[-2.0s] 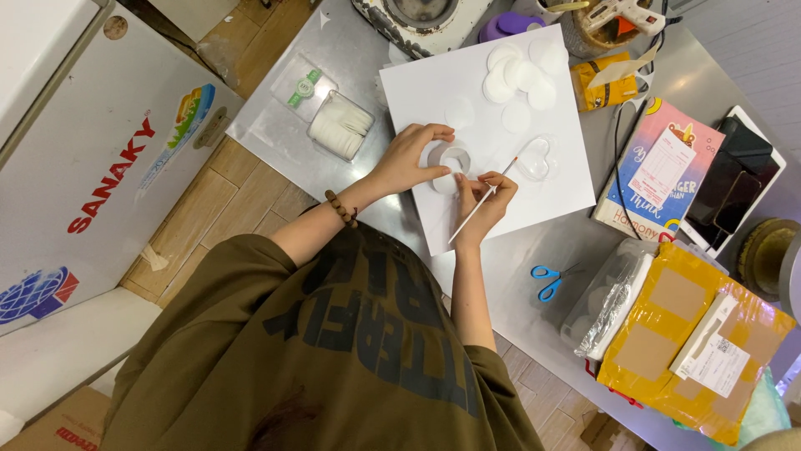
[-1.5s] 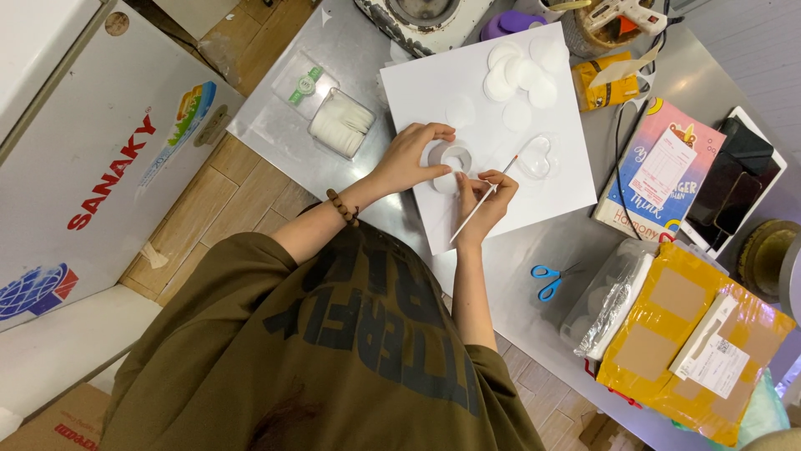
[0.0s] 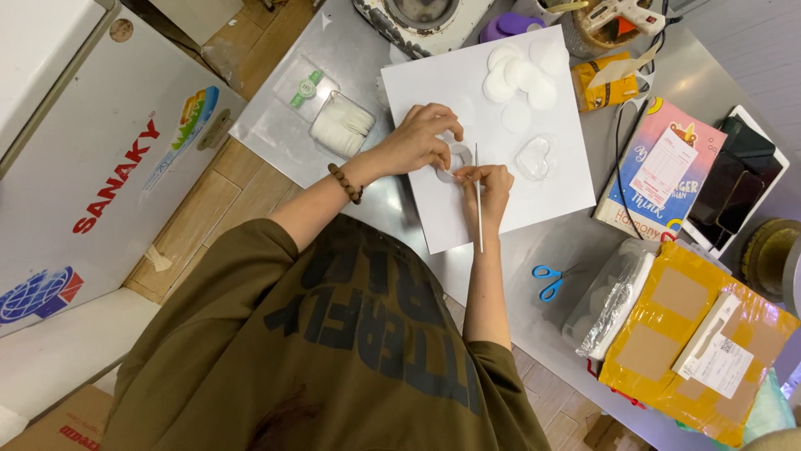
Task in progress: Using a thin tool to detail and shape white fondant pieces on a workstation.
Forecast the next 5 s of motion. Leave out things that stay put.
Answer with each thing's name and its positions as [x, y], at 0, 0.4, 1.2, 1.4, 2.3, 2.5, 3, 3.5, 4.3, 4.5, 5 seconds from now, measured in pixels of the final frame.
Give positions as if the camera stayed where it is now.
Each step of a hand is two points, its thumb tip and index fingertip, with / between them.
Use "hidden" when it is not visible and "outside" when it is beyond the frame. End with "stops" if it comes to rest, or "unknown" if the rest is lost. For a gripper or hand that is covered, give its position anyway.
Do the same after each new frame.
thin white paintbrush: [479, 198] [520, 206] [521, 204] [525, 203] [537, 204] [533, 203] [493, 186] [497, 190] [529, 203] [569, 201] [573, 198]
left hand: [447, 170]/[442, 167] [451, 174]/[447, 164] [446, 162]/[443, 158] [446, 165]/[443, 160] [464, 143]/[461, 139] [457, 117]/[451, 116] [438, 127]/[432, 128] [434, 127]/[429, 128] [482, 107]/[487, 99] [506, 126]/[509, 118] [509, 111]/[510, 116]
right hand: [455, 172]/[469, 181] [509, 183]/[501, 179] [510, 184]/[509, 178] [516, 184]/[514, 178] [531, 186]/[527, 178] [528, 185]/[524, 176] [478, 167]/[475, 160] [481, 174]/[476, 166] [515, 183]/[514, 174] [563, 181]/[556, 174] [564, 177]/[555, 177]

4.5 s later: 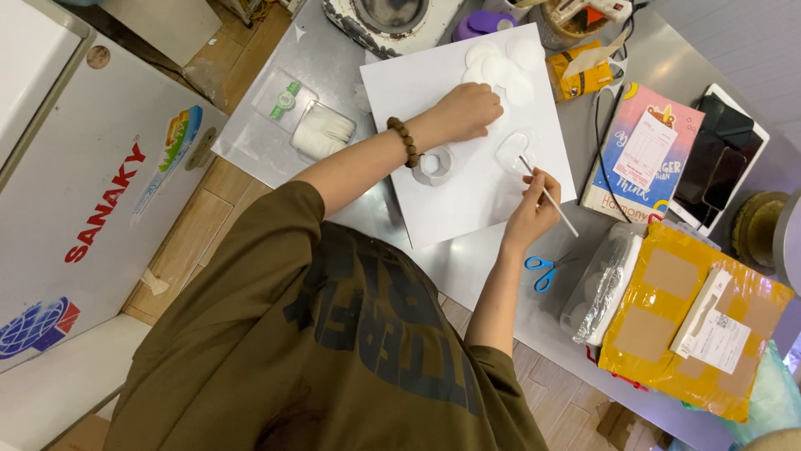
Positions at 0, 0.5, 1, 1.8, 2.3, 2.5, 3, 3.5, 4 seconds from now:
thin white paintbrush: [548, 195] [552, 192] [571, 201] [470, 210] stops
round white fondant petal: [497, 116] [499, 116] [482, 127] [427, 195] [426, 189] stops
left hand: [483, 126]/[485, 118] [485, 111]/[485, 116] [480, 133]/[484, 125] [423, 190]/[415, 177] [420, 183]/[413, 169] [419, 177]/[410, 167] [415, 178]/[409, 166] [416, 178]/[410, 167] [421, 165]/[425, 162]
right hand: [540, 176]/[534, 170] [541, 172]/[533, 173] [565, 174]/[552, 174] [444, 191]/[464, 201] [441, 186]/[467, 191] stops

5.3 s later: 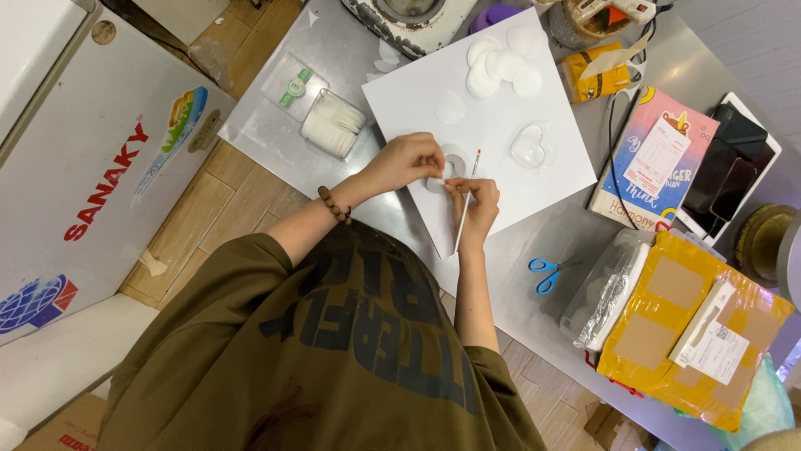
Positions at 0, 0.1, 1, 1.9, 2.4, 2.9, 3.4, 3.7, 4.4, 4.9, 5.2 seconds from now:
thin white paintbrush: [467, 200] [469, 203] [505, 211] [506, 207] [507, 207] [504, 210] [483, 204] [483, 204] [482, 201] [536, 208] [565, 185]
left hand: [440, 178]/[440, 170] [438, 183]/[435, 180] [439, 179]/[434, 173] [452, 180]/[443, 177] [451, 179]/[444, 177] [457, 180]/[442, 175] [459, 185]/[442, 174] [458, 184]/[442, 174] [458, 184]/[442, 175] [460, 187]/[443, 174] [456, 193]/[444, 174]
right hand: [446, 182]/[458, 193] [445, 182]/[458, 191] [500, 193]/[486, 174] [493, 189]/[490, 192] [492, 187]/[491, 189] [488, 190]/[485, 193] [460, 184]/[459, 186] [461, 183]/[459, 186] [461, 183]/[460, 187] [515, 177]/[506, 182] [556, 162]/[550, 172]

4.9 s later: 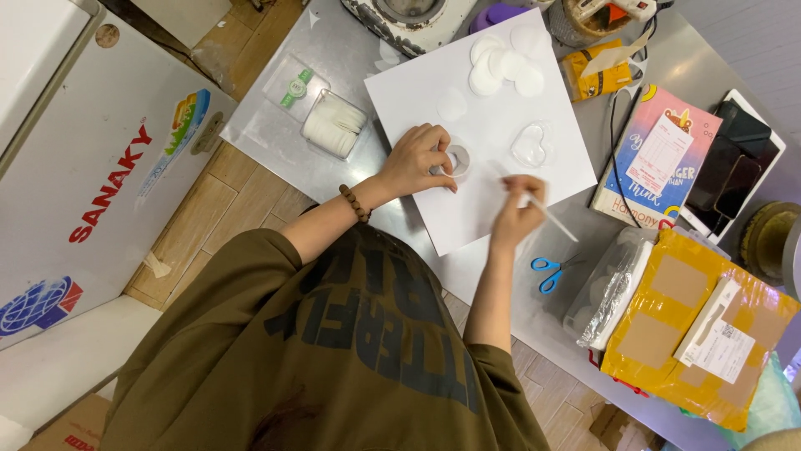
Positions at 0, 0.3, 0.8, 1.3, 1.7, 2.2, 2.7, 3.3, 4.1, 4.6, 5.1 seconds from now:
thin white paintbrush: [538, 205] [568, 183] [514, 202] [493, 198] [496, 195] [536, 210] [506, 195] [501, 193] [486, 199] [487, 200] [493, 199]
white fondant rose: [451, 163] [451, 165] [452, 163] [452, 162] [452, 161] [447, 158] [447, 156] [446, 155] [440, 146] stops
left hand: [462, 185]/[444, 172] [458, 191]/[446, 172] [456, 180]/[445, 169] [454, 184]/[446, 168] [454, 184]/[446, 168] [436, 175]/[437, 159] [455, 172]/[445, 167] [454, 171]/[445, 166] [441, 161]/[439, 151] [449, 157]/[439, 159] [461, 136]/[452, 127]
right hand: [517, 175]/[508, 180] [558, 159]/[553, 170] [497, 179]/[483, 180] [472, 176]/[459, 179] [475, 174]/[462, 178] [525, 185]/[506, 188] [491, 171]/[480, 170] [485, 169]/[475, 172] [480, 177]/[474, 167] [483, 179]/[476, 168] [489, 178]/[483, 166]

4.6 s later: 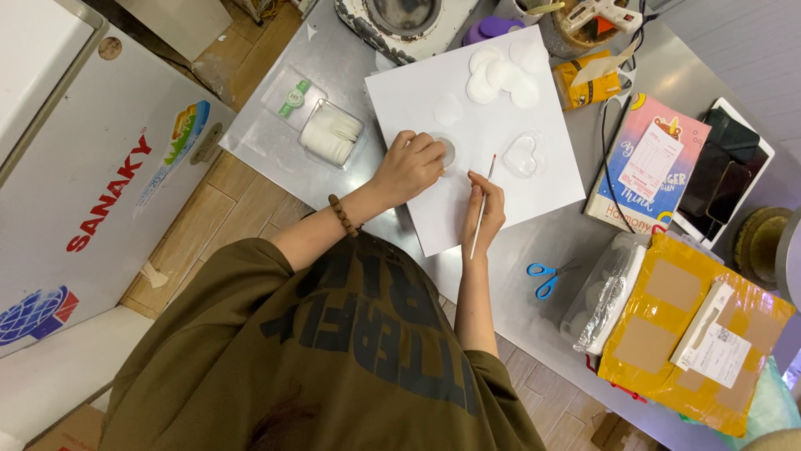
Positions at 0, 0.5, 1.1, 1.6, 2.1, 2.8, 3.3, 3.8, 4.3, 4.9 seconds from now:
thin white paintbrush: [482, 207] [488, 206] [490, 205] [490, 201] [491, 203] [467, 199] [473, 199] [472, 197] stops
round white fondant petal: hidden hidden hidden [494, 65] [456, 65] [430, 170] stops
left hand: [444, 165]/[435, 167] [456, 145]/[447, 135] [481, 123]/[489, 87] [485, 80]/[479, 63] [454, 51]/[456, 50] [421, 172]/[418, 154] [425, 163]/[421, 146] [425, 165]/[420, 151] [426, 162]/[435, 146] [426, 164]/[433, 149]
right hand: [478, 186]/[471, 176] [484, 185]/[478, 174] [485, 184]/[480, 173] [486, 181]/[478, 171] [486, 180]/[480, 171] [443, 169]/[462, 184] [450, 169]/[471, 183] [446, 167]/[469, 181] [451, 164]/[471, 178] [451, 162]/[471, 176]

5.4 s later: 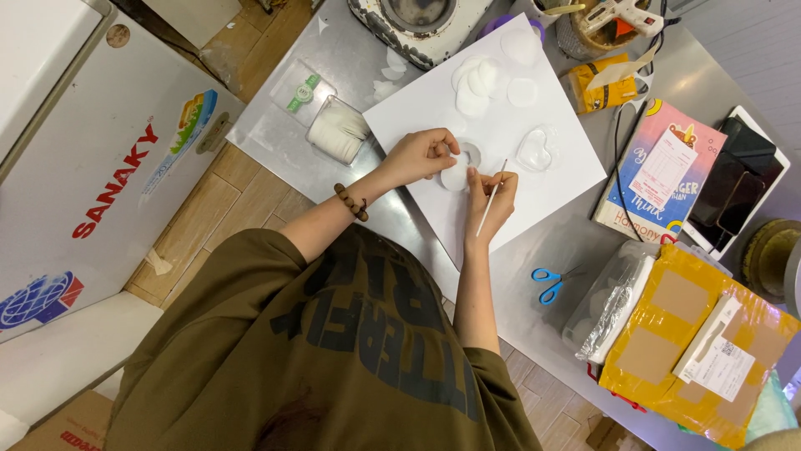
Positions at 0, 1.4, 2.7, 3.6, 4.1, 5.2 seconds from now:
thin white paintbrush: [491, 198] [493, 195] [480, 184] [475, 203] [475, 210] [498, 211]
left hand: [449, 163]/[454, 155] [452, 153]/[455, 148] [460, 161]/[447, 153] [449, 183]/[441, 176] [458, 125]/[456, 97] [492, 64]/[500, 52]
right hand: [471, 167]/[489, 182] [470, 169]/[493, 180] [463, 167]/[470, 177] [447, 185]/[467, 194] [456, 199]/[472, 200] [482, 194]/[494, 196]

